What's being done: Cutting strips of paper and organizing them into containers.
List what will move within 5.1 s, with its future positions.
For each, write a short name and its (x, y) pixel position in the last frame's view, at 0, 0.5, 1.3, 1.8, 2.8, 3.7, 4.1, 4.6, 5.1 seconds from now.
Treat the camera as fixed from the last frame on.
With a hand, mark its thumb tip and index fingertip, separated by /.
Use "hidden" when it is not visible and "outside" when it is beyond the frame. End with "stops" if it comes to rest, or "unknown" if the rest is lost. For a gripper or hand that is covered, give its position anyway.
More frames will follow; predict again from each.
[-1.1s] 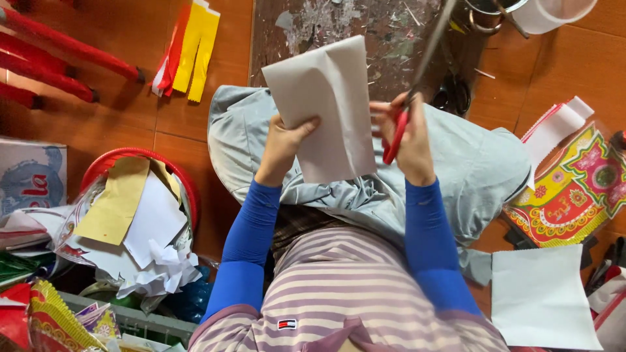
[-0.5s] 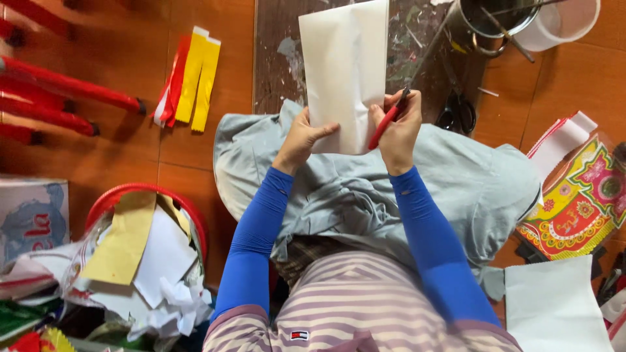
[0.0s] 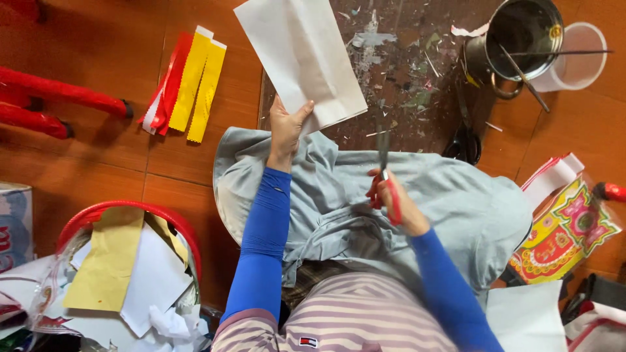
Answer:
red-handled scissors: (383, 171) (361, 148) (357, 145) (356, 135) (358, 91) (352, 150) (352, 150) (351, 147) (348, 114)
folded white paper sheet: (301, 61) (319, 67) (317, 72) (326, 78) (326, 85) (314, 81) (312, 82) (323, 86) (323, 91)
white paper strip: hidden hidden hidden hidden (366, 65) (357, 80) stops
left hand: (311, 101)/(301, 83) (317, 108)/(310, 88) (315, 108)/(309, 91) (322, 118)/(316, 102) (325, 122)/(322, 106) (320, 116)/(313, 101) (319, 115)/(312, 103) (326, 126)/(321, 110) (327, 125)/(325, 111)
right hand: (379, 183)/(371, 173) (353, 162)/(351, 150) (348, 159)/(347, 152) (350, 144)/(346, 151) (350, 90)/(347, 103) (345, 166)/(347, 158) (344, 164)/(346, 163) (341, 153)/(341, 162) (341, 119)/(340, 129)

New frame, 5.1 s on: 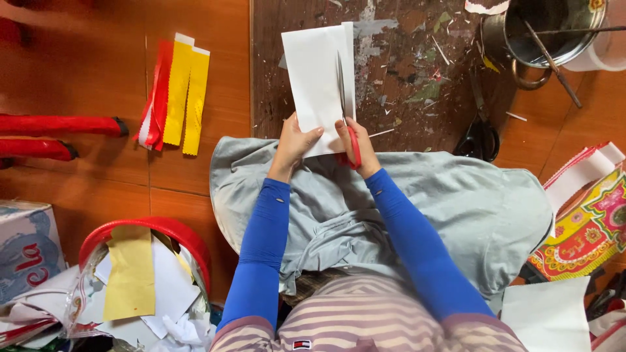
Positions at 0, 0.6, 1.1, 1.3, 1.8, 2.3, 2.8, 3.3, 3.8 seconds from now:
red-handled scissors: (345, 115) (345, 91) (359, 113) (364, 158) (346, 159) (345, 157) (344, 148) (344, 117) (344, 109)
folded white paper sheet: (317, 90) (319, 95) (304, 84) (295, 79) (305, 88) (308, 87) (316, 93) (323, 98) (322, 106)
white paper strip: hidden (348, 75) (344, 88) stops
left hand: (323, 128)/(320, 111) (324, 131)/(322, 115) (320, 120)/(314, 105) (317, 112)/(307, 97) (321, 121)/(313, 107) (324, 124)/(318, 111) (327, 127)/(315, 104) (332, 133)/(318, 97) (334, 142)/(322, 109)
right hand: (337, 122)/(337, 131) (336, 94)/(338, 110) (351, 118)/(347, 123) (356, 173)/(357, 170) (338, 174)/(341, 170) (338, 170)/(342, 173) (345, 158)/(335, 163) (336, 122)/(336, 136) (332, 109)/(333, 119)

